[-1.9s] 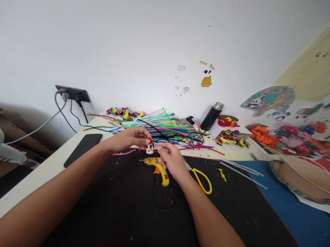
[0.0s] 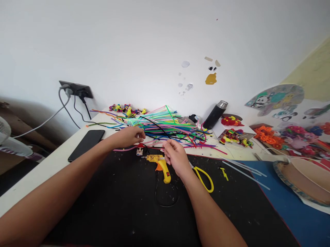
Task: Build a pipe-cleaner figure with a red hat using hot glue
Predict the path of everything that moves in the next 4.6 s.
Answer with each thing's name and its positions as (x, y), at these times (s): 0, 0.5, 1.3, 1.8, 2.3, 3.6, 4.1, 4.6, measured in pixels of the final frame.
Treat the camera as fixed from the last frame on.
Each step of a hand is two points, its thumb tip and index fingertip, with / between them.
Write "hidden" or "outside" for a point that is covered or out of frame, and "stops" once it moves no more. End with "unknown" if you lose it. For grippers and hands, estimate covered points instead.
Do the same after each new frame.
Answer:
short black pipe-cleaner piece: hidden hidden (154, 142) (157, 142) (160, 141) stops
left hand: (143, 140)/(143, 140) (145, 148)/(146, 149) (153, 142)/(150, 143) (159, 141)/(155, 142) (162, 144)/(159, 142) (164, 144)/(159, 143) (166, 144)/(161, 145) (166, 144)/(158, 147)

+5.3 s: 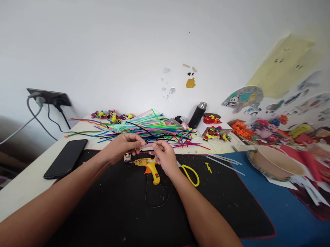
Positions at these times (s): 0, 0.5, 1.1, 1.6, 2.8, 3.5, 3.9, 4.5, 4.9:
yellow hot glue gun: (151, 167) (151, 167) (151, 167) (150, 167) (157, 161) (156, 136) (157, 142) stops
short black pipe-cleaner piece: (146, 143) (142, 137) (140, 136) (140, 137) (143, 137) (128, 123) (138, 130) stops
left hand: (147, 143)/(142, 146) (146, 142)/(140, 142) (141, 138)/(138, 139) (142, 138)/(138, 141) (144, 140)/(140, 143) (130, 124)/(127, 129) (140, 130)/(133, 136) stops
right hand: (152, 143)/(154, 147) (154, 170)/(158, 171) (152, 152)/(155, 152) (149, 174)/(158, 172) (162, 161)/(155, 165) (156, 133)/(150, 138) (155, 140)/(146, 148) (156, 140)/(148, 149) (156, 140)/(149, 150)

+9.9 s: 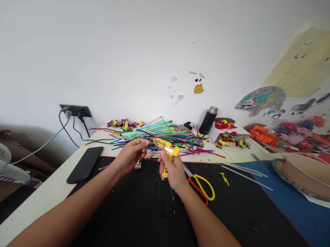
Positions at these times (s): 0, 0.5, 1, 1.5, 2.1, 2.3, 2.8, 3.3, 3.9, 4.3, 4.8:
yellow hot glue gun: (167, 150) (167, 149) (161, 156) (151, 178) (138, 194) (138, 194) (138, 194) (138, 194) (155, 169) (192, 164) (189, 159)
short black pipe-cleaner piece: (151, 141) (151, 141) (134, 127) (131, 127) (131, 134) (132, 145) (126, 150) (128, 161) (125, 156) (128, 158) (125, 163)
left hand: (151, 141)/(146, 146) (152, 143)/(148, 147) (134, 127)/(131, 132) (131, 127)/(129, 133) (132, 137)/(129, 141) (133, 146)/(129, 149) (129, 153)/(125, 156) (130, 162)/(127, 166) (126, 161)/(123, 164) (130, 162)/(126, 166) (128, 166)/(125, 170)
right hand: (162, 150)/(159, 162) (163, 149)/(159, 161) (153, 154)/(153, 164) (146, 186)/(155, 181) (144, 163)/(145, 162) (141, 163)/(142, 160) (146, 169)/(147, 177) (152, 181)/(152, 182) (156, 184)/(157, 180) (194, 171)/(195, 169) (144, 170)/(144, 170)

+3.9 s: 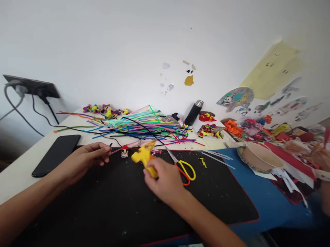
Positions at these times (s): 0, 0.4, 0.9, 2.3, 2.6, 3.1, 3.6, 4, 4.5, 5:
small figure head with red hat: (124, 152) (124, 152) (124, 152) (123, 152) (125, 150) (125, 150) (124, 149) (129, 147) (135, 146) (135, 146)
yellow hot glue gun: (145, 157) (179, 152) (176, 148) stops
short black pipe-cleaner piece: (111, 145) (115, 147) (111, 153) hidden hidden hidden hidden hidden hidden hidden
left hand: (113, 150)/(108, 154) (118, 151)/(113, 155) (116, 156)/(111, 159) (120, 154)/(115, 158) (123, 158)/(120, 161) (124, 156)/(122, 159) (125, 154)/(121, 157) (128, 151)/(127, 153) (134, 150)/(132, 154) (136, 151)/(134, 154)
right hand: (146, 171)/(146, 167) (180, 157)/(180, 156) (132, 158)/(131, 158) (127, 157)/(126, 162) (131, 153)/(129, 157) (136, 151)/(134, 156) (132, 155)/(130, 159) (131, 154)/(131, 156) (135, 151)/(135, 154) (134, 152)/(135, 154)

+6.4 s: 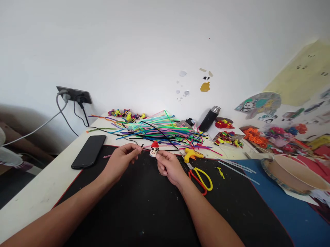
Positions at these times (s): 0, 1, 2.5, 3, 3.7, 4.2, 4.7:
short black pipe-cleaner piece: (142, 146) (146, 151) stops
left hand: (144, 147)/(142, 152) (147, 152)/(145, 157) (149, 155)/(145, 159) (147, 152)/(144, 158) (146, 153)/(143, 158) (147, 152)/(144, 158) (150, 158)/(148, 157)

